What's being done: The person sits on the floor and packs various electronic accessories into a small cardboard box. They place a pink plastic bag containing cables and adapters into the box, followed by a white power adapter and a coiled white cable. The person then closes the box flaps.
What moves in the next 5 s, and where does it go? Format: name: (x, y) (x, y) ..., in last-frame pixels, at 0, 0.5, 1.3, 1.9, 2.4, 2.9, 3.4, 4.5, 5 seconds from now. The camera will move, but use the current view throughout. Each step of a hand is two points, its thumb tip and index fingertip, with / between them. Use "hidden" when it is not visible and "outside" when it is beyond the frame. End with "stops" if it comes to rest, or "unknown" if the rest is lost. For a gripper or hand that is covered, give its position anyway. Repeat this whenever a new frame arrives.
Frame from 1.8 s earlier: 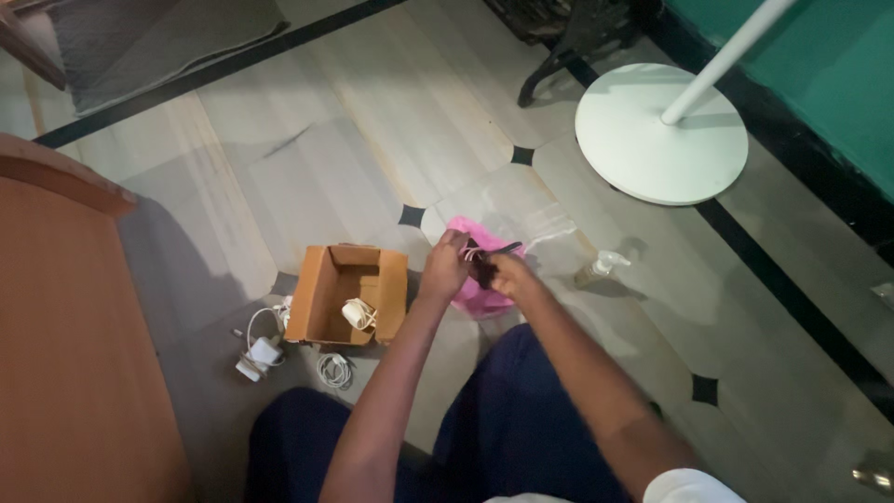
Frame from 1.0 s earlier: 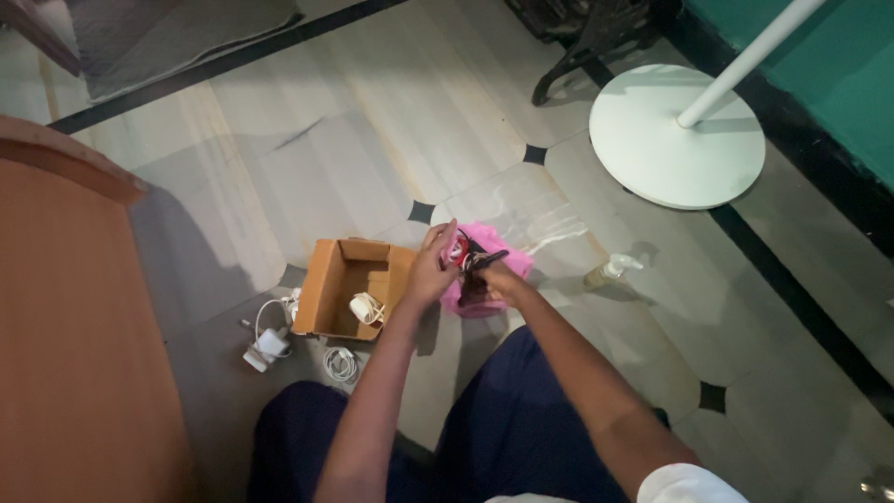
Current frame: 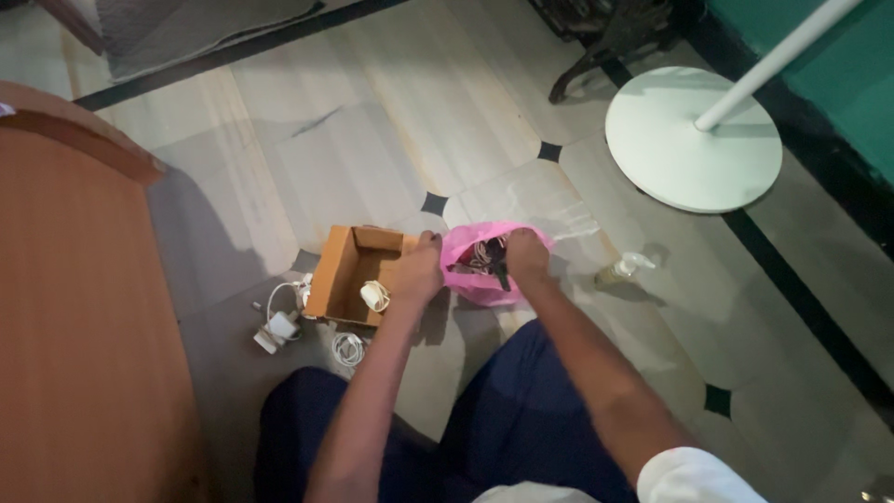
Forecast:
pink plastic bag: (489, 263) (483, 261) (471, 248) (490, 247) stops
white power adapter with wrapped cord: (374, 295) (374, 295) (374, 295) (374, 295) hidden hidden hidden (432, 244) (464, 243)
left hand: (433, 266)/(440, 245) (429, 260)/(430, 244) (468, 301)/(469, 297) (401, 266)/(399, 253) (374, 273)/(363, 253) (375, 275)/(366, 261) (365, 267)/(359, 241) (422, 243)/(430, 230) (455, 239)/(456, 232)
right hand: (514, 242)/(517, 243) (492, 253)/(495, 242) (479, 254)/(481, 247) (405, 243)/(400, 238) (372, 271)/(367, 260) (373, 283)/(375, 266) (369, 264)/(362, 246) (446, 249)/(433, 224) (473, 251)/(464, 223)

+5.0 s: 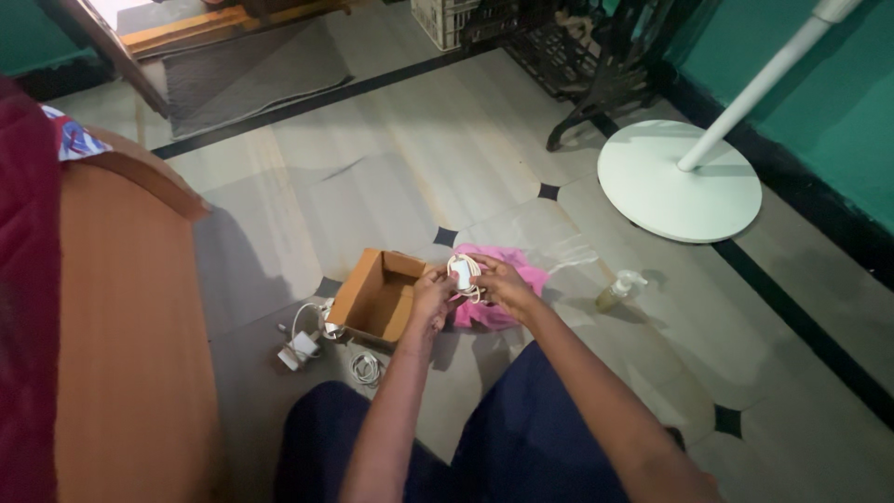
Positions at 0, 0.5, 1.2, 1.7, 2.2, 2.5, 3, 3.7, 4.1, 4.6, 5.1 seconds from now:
pink plastic bag: (503, 288) (503, 288) (503, 288) (492, 288) (489, 291) (487, 290) (487, 287) (488, 290) (481, 291) (487, 291) (480, 286)
white power adapter with wrapped cord: (464, 275) (487, 275) (489, 285) (478, 278) (472, 272) (478, 268) (475, 272) (458, 276) (486, 273) hidden hidden
left hand: (455, 272)/(457, 266) (478, 275)/(475, 268) (476, 292)/(464, 287) (462, 275)/(465, 266) (456, 268)/(445, 265) (443, 268)/(438, 242) (445, 283)/(438, 242) (455, 279)/(439, 248) (482, 287)/(486, 275) (479, 291)/(482, 279) (477, 293)/(476, 277)
right hand: (471, 281)/(464, 257) (487, 279)/(484, 258) (490, 296)/(492, 275) (476, 292)/(477, 269) (477, 283)/(471, 261) (480, 281)/(482, 257) (485, 279)/(487, 268) (471, 284)/(468, 275) (494, 274)/(485, 265) (503, 299)/(494, 262) (499, 279)/(489, 261)

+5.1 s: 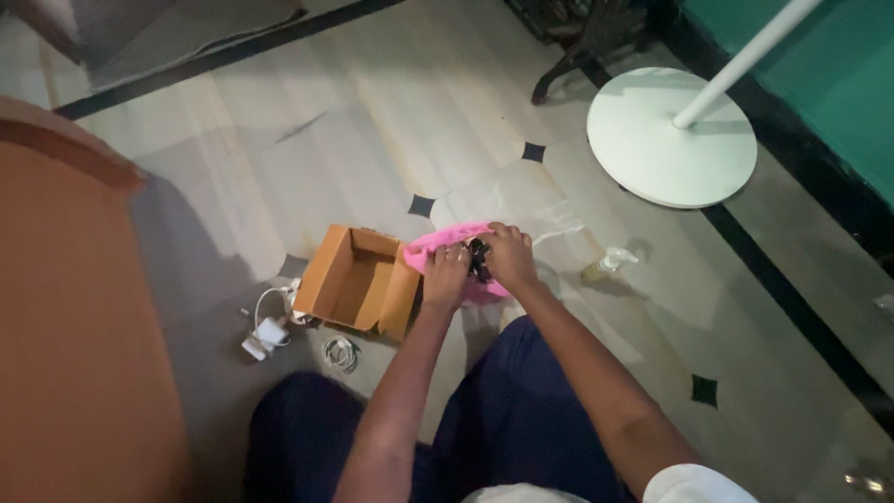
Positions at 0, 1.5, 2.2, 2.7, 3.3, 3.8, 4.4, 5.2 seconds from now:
coiled white cable: (339, 352) (339, 352) (339, 352) (339, 352) hidden hidden hidden (440, 280)
left hand: (464, 271)/(463, 254) (447, 281)/(451, 254) (353, 316)/(337, 283) (313, 334)/(309, 324) (293, 341)/(310, 336) (335, 344)/(334, 342) (332, 334)/(330, 325) (419, 262)/(437, 273)
right hand: (488, 257)/(478, 237) (464, 288)/(455, 249) (363, 308)/(346, 274) (322, 332)/(305, 308) (320, 366)/(301, 342) (344, 357)/(331, 335) (338, 355)/(316, 336) (441, 265)/(430, 259)

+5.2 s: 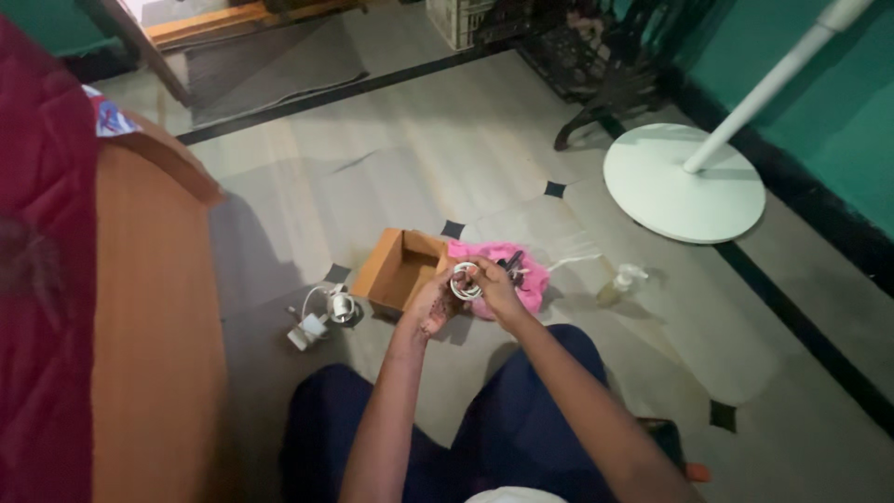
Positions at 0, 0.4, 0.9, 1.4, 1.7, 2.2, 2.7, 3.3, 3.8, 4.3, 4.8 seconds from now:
coiled white cable: (467, 281) (496, 268) (509, 267) (512, 258) (512, 258) (506, 258) (502, 264) (503, 259) (508, 251) (518, 252) (514, 259)
left hand: (450, 263)/(465, 274) (478, 262)/(490, 267) (493, 252)/(513, 259) (494, 253)/(505, 264) (494, 251)/(504, 259) (490, 248)/(493, 258) (487, 249)/(499, 260) (484, 237)/(504, 252) (503, 251)/(498, 246) (501, 249)/(506, 244) (498, 249)/(507, 243)
right hand: (469, 269)/(459, 264) (513, 259)/(503, 252) (524, 260)/(514, 252) (516, 256)/(519, 247) (522, 250)/(518, 244) (513, 257)/(512, 248) (512, 260)/(515, 246) (511, 256)/(508, 253) (514, 253)/(529, 229) (522, 245)/(518, 236) (521, 251)/(514, 238)

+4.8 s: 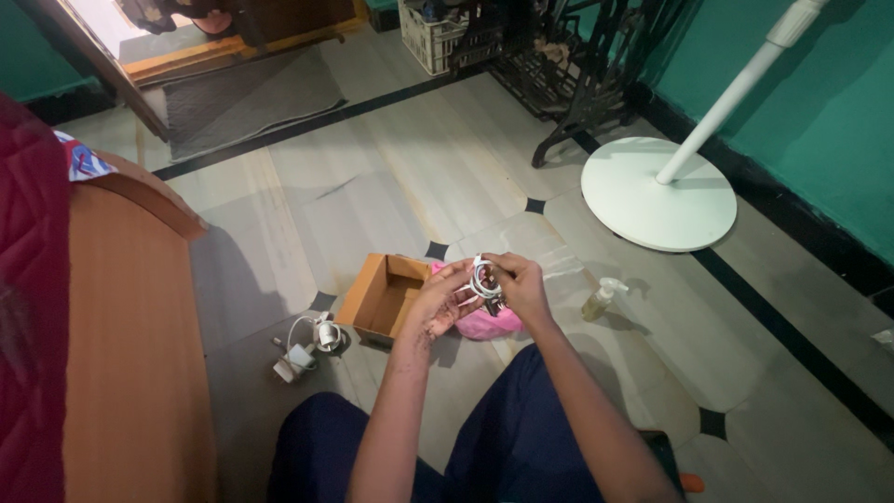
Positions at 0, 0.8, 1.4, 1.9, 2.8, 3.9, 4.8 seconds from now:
left hand: (468, 269)/(477, 263) (464, 263)/(467, 256) (485, 277)/(484, 268) (484, 265)/(482, 258) (463, 274)/(466, 263) (482, 286)/(474, 258) (476, 273)/(474, 287)
right hand: (491, 269)/(484, 257) (491, 274)/(482, 258) (499, 263)/(493, 244) (495, 264)/(487, 243) (486, 267)/(479, 252) (494, 271)/(480, 251) (489, 276)/(485, 278)

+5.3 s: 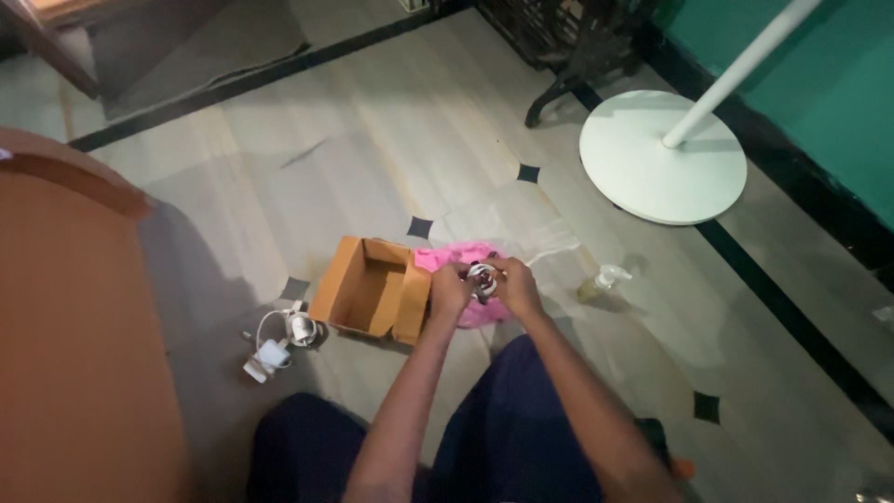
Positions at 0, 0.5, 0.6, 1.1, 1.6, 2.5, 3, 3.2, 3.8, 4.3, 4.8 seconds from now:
pink plastic bag: (471, 284) (471, 284) (471, 284) (468, 283) (463, 280) (466, 279) (468, 284) (465, 284) (471, 289) (496, 281) (482, 301)
coiled white cable: (482, 279) (478, 281) (478, 279) (472, 274) (465, 266) hidden hidden hidden hidden hidden (477, 282)
left hand: (474, 275)/(472, 267) (472, 284)/(465, 276) (469, 282)/(466, 267) (457, 284)/(456, 273) (461, 311)/(461, 261) (438, 278)/(427, 270) (426, 283)/(423, 278) (434, 277)/(422, 280) (427, 269)/(429, 283) (463, 279)/(452, 264) (455, 282)/(446, 266)
right hand: (491, 277)/(484, 261) (489, 276)/(487, 268) (489, 279)/(485, 265) (476, 297)/(469, 277) (471, 294)/(472, 270) (466, 268)/(455, 256) (504, 301)/(490, 272) (497, 299)/(499, 286) (515, 237)/(514, 234) (529, 244)/(538, 224) (512, 255)/(515, 236)

